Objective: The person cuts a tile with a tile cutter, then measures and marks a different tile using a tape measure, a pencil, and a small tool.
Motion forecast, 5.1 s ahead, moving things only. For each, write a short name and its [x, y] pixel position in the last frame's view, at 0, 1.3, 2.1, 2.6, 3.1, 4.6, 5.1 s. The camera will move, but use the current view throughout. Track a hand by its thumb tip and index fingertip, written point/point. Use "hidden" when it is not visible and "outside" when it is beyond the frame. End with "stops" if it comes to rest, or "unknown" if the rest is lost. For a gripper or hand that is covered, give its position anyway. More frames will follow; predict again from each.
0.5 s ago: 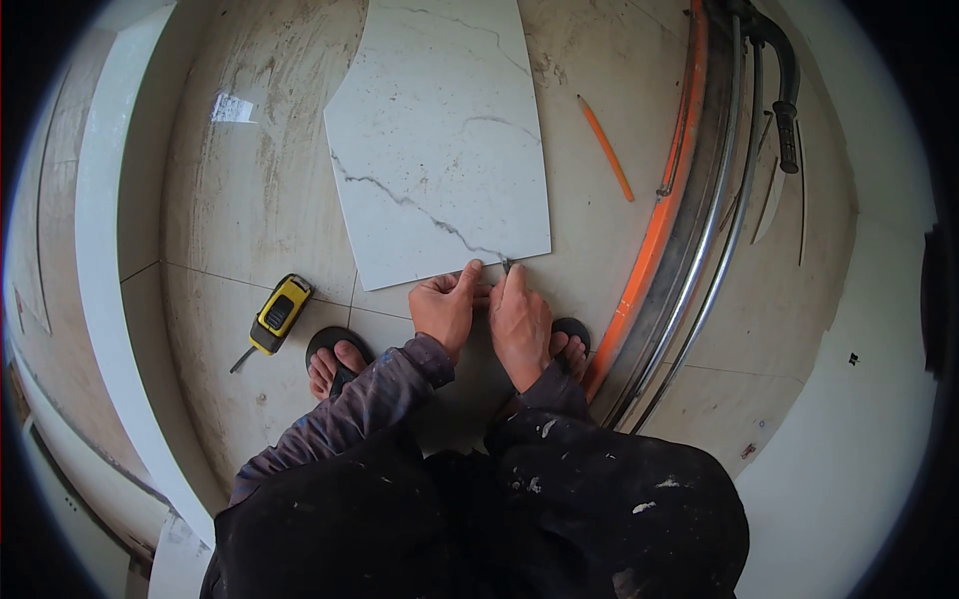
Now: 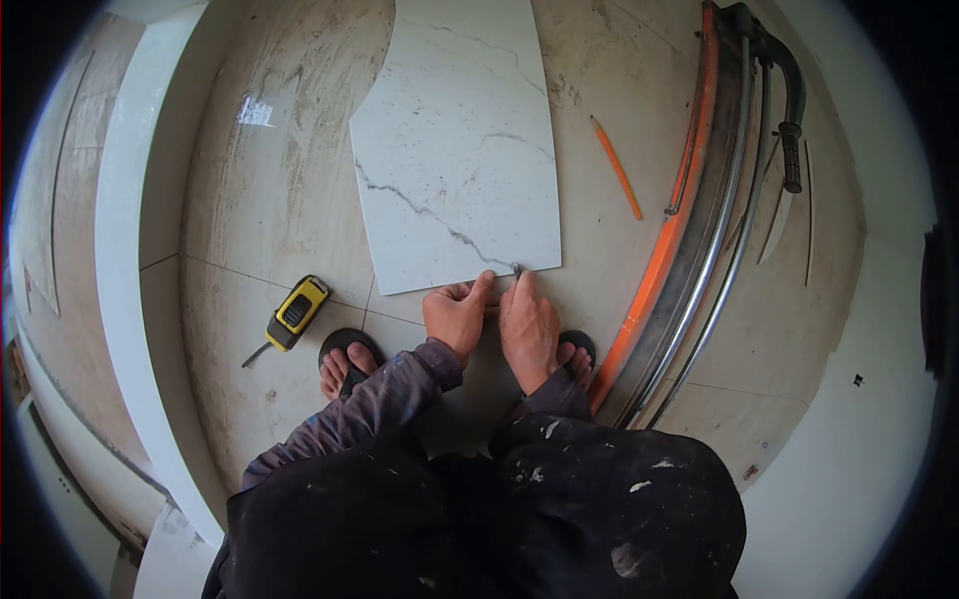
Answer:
small black hand tool: [517, 273] [535, 275] [521, 277] [521, 280] [539, 292] [540, 282] [525, 279]
right hand: [505, 285]/[520, 287] [532, 284]/[533, 282] [515, 276]/[522, 271] [515, 278]/[522, 275] [536, 291]/[537, 290] [539, 281]/[547, 274] [522, 278]/[528, 267]

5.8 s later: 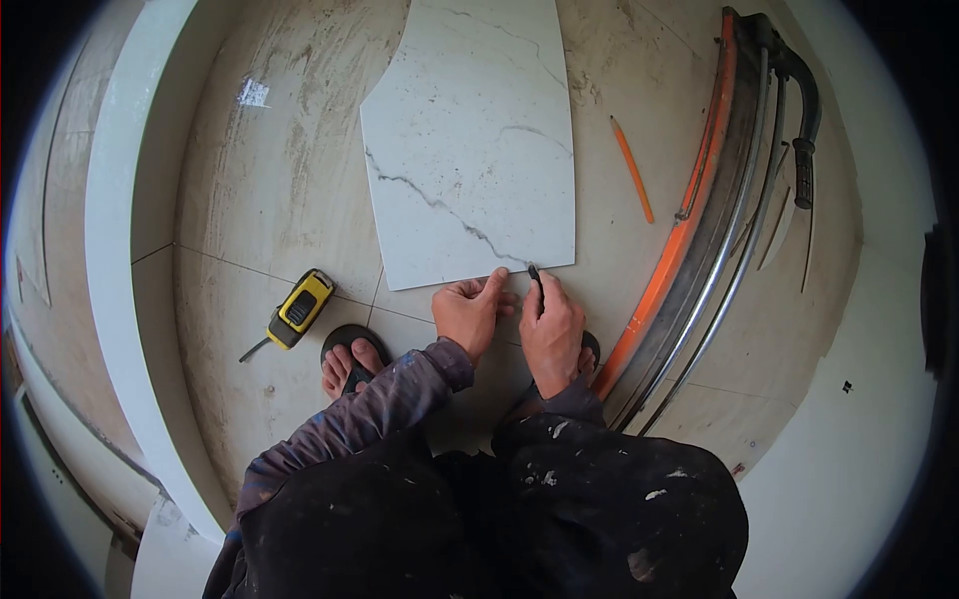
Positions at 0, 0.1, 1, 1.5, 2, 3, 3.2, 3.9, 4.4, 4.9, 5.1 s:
yellow and black tape measure: [301, 307] [301, 307] [301, 307] [332, 319] [515, 333] [403, 304] [403, 304] [350, 291] [344, 293] [364, 322] [421, 355]
small black hand tool: [536, 286] [538, 282] [536, 307] [544, 324] [588, 317] [600, 278] [600, 278] [592, 282] [591, 281] [588, 308] [533, 350]
left hand: [504, 268]/[502, 291] [504, 268]/[501, 292] [474, 307]/[473, 296] [330, 338]/[319, 291] [482, 348]/[541, 313] [381, 330]/[415, 282] [379, 328]/[415, 279] [328, 316]/[362, 270] [320, 317]/[351, 271] [344, 347]/[376, 302] [403, 379]/[435, 331]
right hand: [533, 280]/[539, 270] [535, 282]/[541, 271] [532, 296]/[536, 268] [523, 319]/[516, 314] [570, 311]/[558, 321] [579, 267]/[577, 270] [580, 266]/[580, 270] [562, 271]/[573, 275] [560, 272]/[572, 275] [557, 301]/[562, 310] [508, 354]/[507, 340]

